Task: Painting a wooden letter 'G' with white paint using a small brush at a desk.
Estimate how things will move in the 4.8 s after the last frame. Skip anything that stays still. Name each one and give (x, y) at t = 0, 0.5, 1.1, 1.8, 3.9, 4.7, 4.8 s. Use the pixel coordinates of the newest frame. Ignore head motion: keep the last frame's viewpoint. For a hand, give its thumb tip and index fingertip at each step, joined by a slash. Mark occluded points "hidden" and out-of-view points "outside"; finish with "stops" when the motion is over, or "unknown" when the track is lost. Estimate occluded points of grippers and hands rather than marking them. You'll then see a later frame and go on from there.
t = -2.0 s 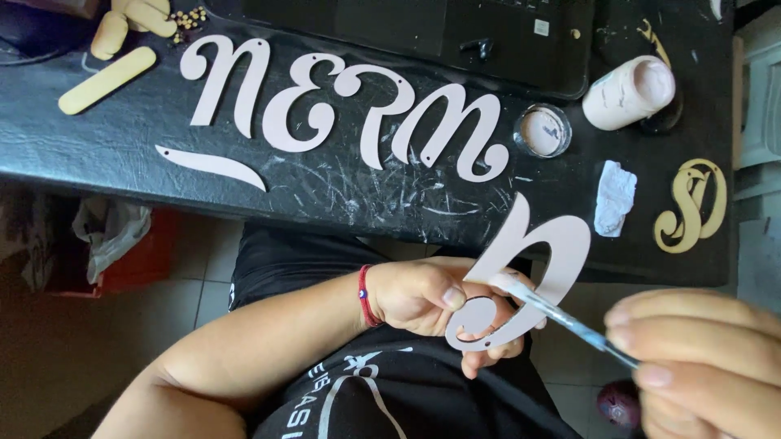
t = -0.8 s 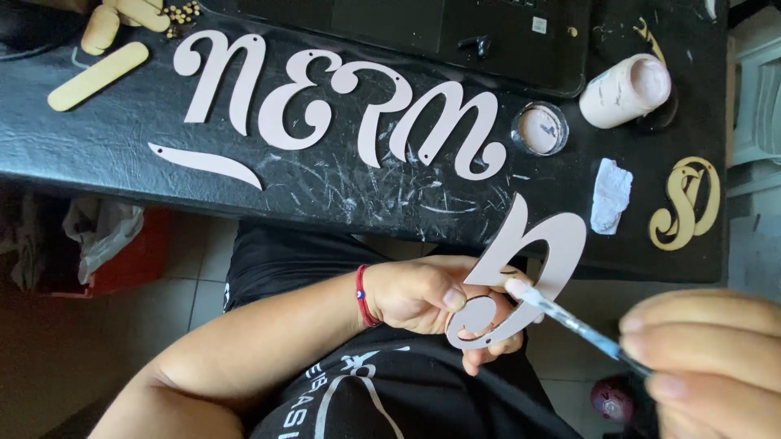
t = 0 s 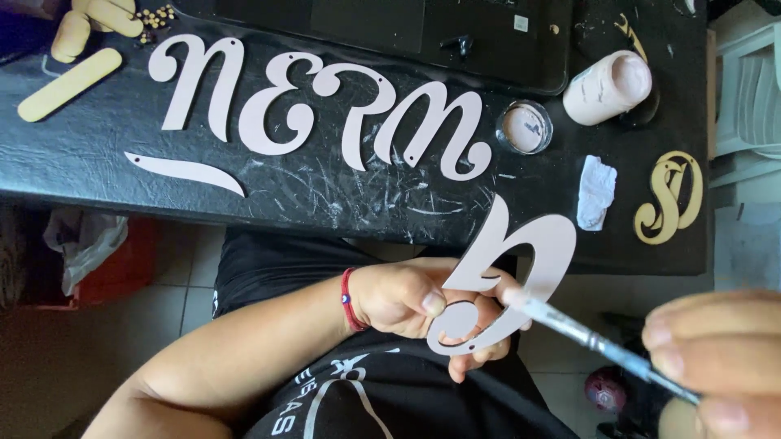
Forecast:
white wooden letter G: (506, 279) (504, 272) (499, 262) (501, 271) (504, 292) stops
small blue-handled paintbrush: (604, 348) (605, 345) (632, 297) (611, 322) (635, 279) (656, 248) (628, 335)
left hand: (436, 310)/(515, 318) (445, 309)/(516, 304) (450, 315)/(513, 287) (447, 321)/(514, 289) (435, 334)/(525, 321) (436, 339)/(523, 335) (435, 336)/(528, 337)
right hand: outside/(672, 382) (698, 419)/(712, 368) (722, 314)/(690, 299) (712, 353)/(681, 326) (701, 343)/(708, 294) (746, 293)/(719, 228) (739, 391)/(698, 333)

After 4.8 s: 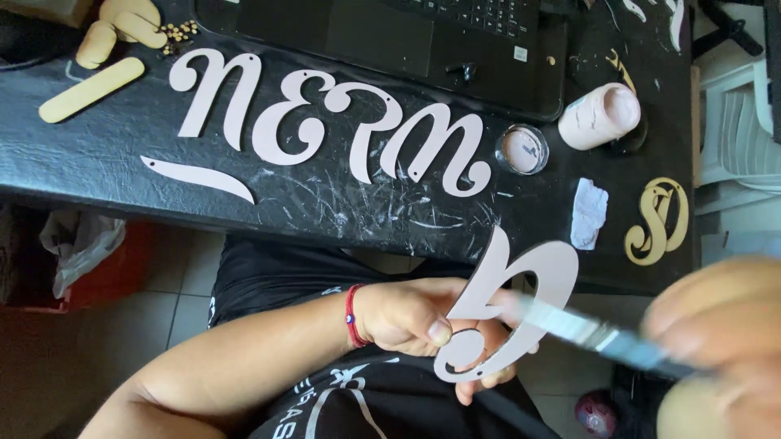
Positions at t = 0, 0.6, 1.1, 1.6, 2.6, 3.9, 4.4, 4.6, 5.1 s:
white wooden letter G: (509, 305) (512, 293) (503, 275) (489, 256) (488, 252) (344, 235) (295, 235) (243, 231) outside
small blue-handled paintbrush: (622, 345) (610, 345) (561, 345) (573, 351) (597, 343) hidden hidden hidden (303, 146)
left hand: (441, 340)/(528, 346) (446, 328)/(528, 320) (452, 323)/(515, 308) (460, 309)/(501, 266) (456, 305)/(502, 266) (312, 267)/(377, 258) (249, 258)/(310, 277) (194, 257)/(264, 269) outside/(72, 242)
right hand: (726, 399)/(688, 344) (729, 408)/(708, 378) (603, 382)/(615, 361) (599, 378)/(638, 380) (634, 353)/(650, 347) unknown

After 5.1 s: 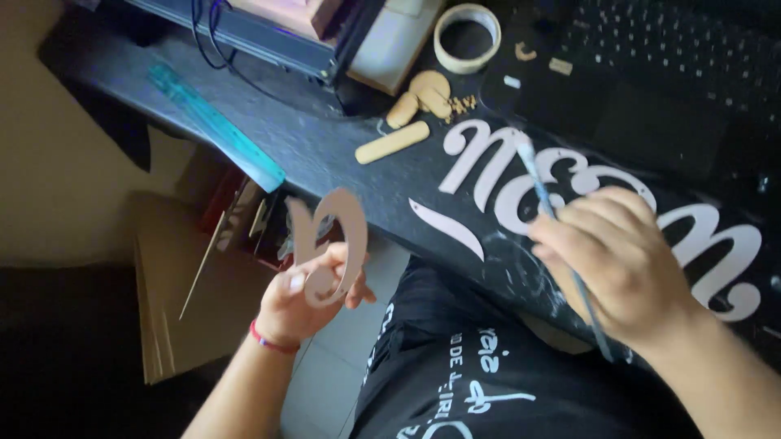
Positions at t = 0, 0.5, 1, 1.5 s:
white wooden letter G: (328, 245) (293, 257) (291, 254) (352, 185)
small blue-handled paintbrush: (561, 241) (428, 133) (470, 69) (518, 131)
long rounded wooden stick: (392, 143) (379, 145) (404, 88) (404, 68)
left hand: (305, 278)/(361, 264) (264, 281)/(322, 275) (264, 275)/(320, 271) (322, 195)/(354, 211)
right hand: (539, 246)/(537, 234) (400, 144)/(395, 142) (409, 108)/(426, 90) (490, 143)/(493, 96)

